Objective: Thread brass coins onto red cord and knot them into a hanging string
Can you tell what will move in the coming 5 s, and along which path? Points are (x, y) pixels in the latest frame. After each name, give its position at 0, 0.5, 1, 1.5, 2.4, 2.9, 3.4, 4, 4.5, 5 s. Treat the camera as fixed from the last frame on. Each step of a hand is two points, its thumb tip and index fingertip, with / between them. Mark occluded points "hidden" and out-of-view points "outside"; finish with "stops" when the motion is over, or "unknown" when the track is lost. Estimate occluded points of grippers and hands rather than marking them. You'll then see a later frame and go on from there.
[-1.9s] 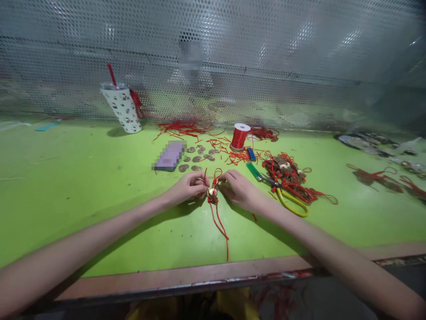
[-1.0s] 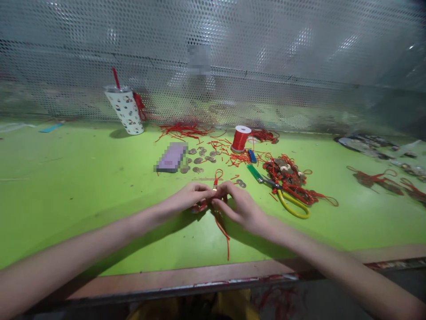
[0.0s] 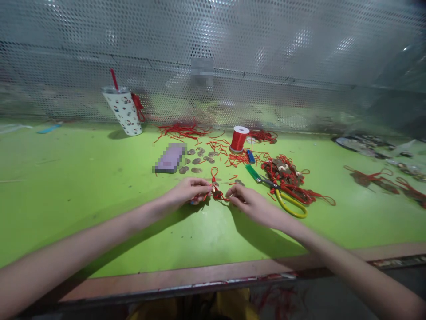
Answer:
left hand: (217, 191)/(211, 193) (217, 185)/(213, 190) (214, 195)/(218, 197) (213, 196)/(218, 195) (210, 192)/(208, 197) (216, 207)/(216, 205) (210, 196)/(210, 191) (217, 193)/(218, 193) (213, 194)/(215, 196) (211, 195)/(213, 197)
right hand: (230, 198)/(228, 201) (221, 196)/(225, 204) (211, 194)/(220, 200) (211, 194)/(219, 199) (212, 193)/(215, 202) (210, 194)/(216, 202) (209, 192)/(218, 203) (214, 192)/(217, 201) (216, 194)/(214, 199) (217, 193)/(217, 198)

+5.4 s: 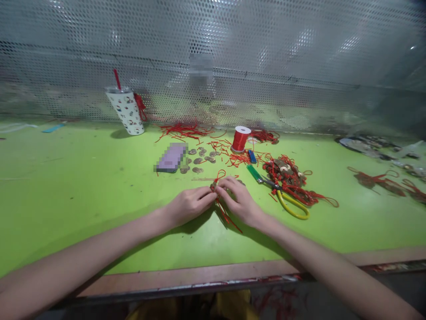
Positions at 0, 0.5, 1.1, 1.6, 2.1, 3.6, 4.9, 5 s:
left hand: (212, 200)/(217, 199) (214, 198)/(215, 198) (212, 197)/(214, 197) (212, 196)/(214, 195) (213, 197)/(214, 197) (222, 195)/(221, 196) (213, 188)/(209, 194) (212, 187)/(208, 194)
right hand: (217, 188)/(217, 194) (217, 194)/(218, 195) (217, 190)/(221, 196) (215, 192)/(219, 203) (213, 195)/(214, 213) (213, 199)/(213, 211) (219, 192)/(214, 193) (219, 193)/(213, 193)

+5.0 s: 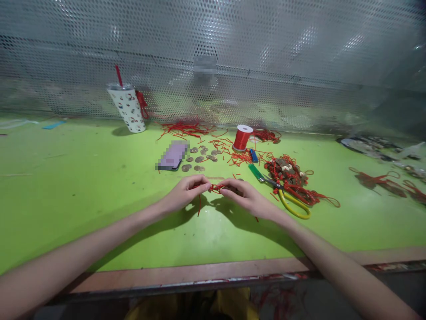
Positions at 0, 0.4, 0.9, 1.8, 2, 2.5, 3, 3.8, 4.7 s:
right hand: (220, 191)/(215, 192) (218, 186)/(218, 198) (216, 193)/(213, 196) (220, 183)/(221, 198) (217, 193)/(216, 200) (216, 198)/(215, 200) (218, 193)/(222, 201) (214, 187)/(217, 196) (212, 190)/(212, 192)

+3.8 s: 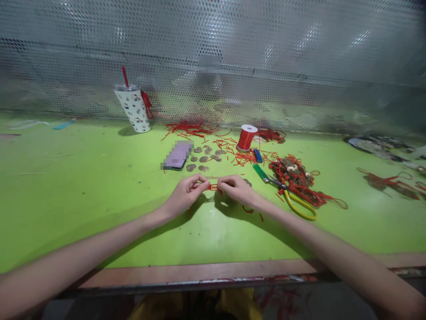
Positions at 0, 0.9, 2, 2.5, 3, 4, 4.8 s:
left hand: (212, 184)/(209, 190) (220, 192)/(214, 192) (218, 191)/(213, 192) (221, 196)/(214, 195) (215, 186)/(210, 185) (218, 193)/(212, 193) (216, 188)/(210, 190)
right hand: (219, 187)/(221, 196) (217, 189)/(217, 192) stops

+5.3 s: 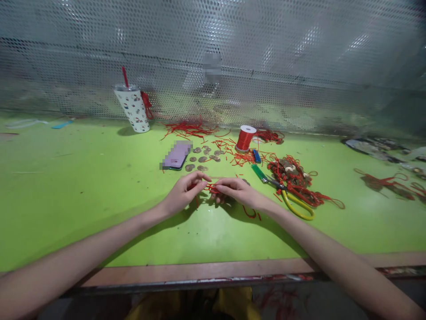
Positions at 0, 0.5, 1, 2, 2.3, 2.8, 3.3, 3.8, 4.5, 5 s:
left hand: (210, 183)/(210, 184) (211, 186)/(212, 183) (205, 177)/(205, 172) (203, 177)/(201, 179) (217, 196)/(211, 190) (214, 197)/(214, 197) (219, 206)/(220, 210) (221, 203)/(219, 206) (227, 197)/(221, 200) (226, 203)/(218, 205)
right hand: (214, 187)/(211, 194) (211, 188)/(211, 194) (212, 185)/(214, 191) (214, 184)/(218, 192) (212, 183)/(216, 191) (213, 182)/(217, 190) (217, 176)/(217, 184) (219, 175)/(219, 183) (217, 177)/(215, 184) (216, 177)/(215, 184)

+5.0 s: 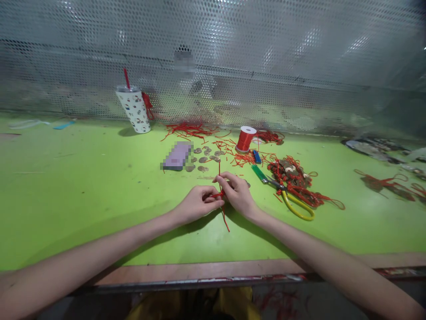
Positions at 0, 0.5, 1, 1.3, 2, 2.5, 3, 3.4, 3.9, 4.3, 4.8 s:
red cord charm with brass coins: (221, 195) (218, 192) (217, 192) (218, 192) (220, 198) (220, 201) (219, 200) (219, 198) (216, 189) (215, 183) (220, 182)
left hand: (227, 203)/(218, 206) (219, 190)/(214, 195) (220, 190)/(216, 194) (217, 190)/(213, 196) (188, 155)/(184, 150) (190, 150)/(187, 147) (190, 150)/(187, 145) (190, 145)/(187, 142) (214, 185)/(212, 189) (217, 183)/(214, 189) (217, 183)/(215, 186)
right hand: (216, 177)/(215, 184) (214, 181)/(213, 184) (213, 183)/(212, 184) (215, 179)/(217, 188) (216, 188)/(216, 196) (215, 191)/(214, 199) (216, 189)/(215, 198) (216, 187)/(217, 197) (215, 179)/(217, 189) (214, 173)/(213, 181) (218, 171)/(217, 177)

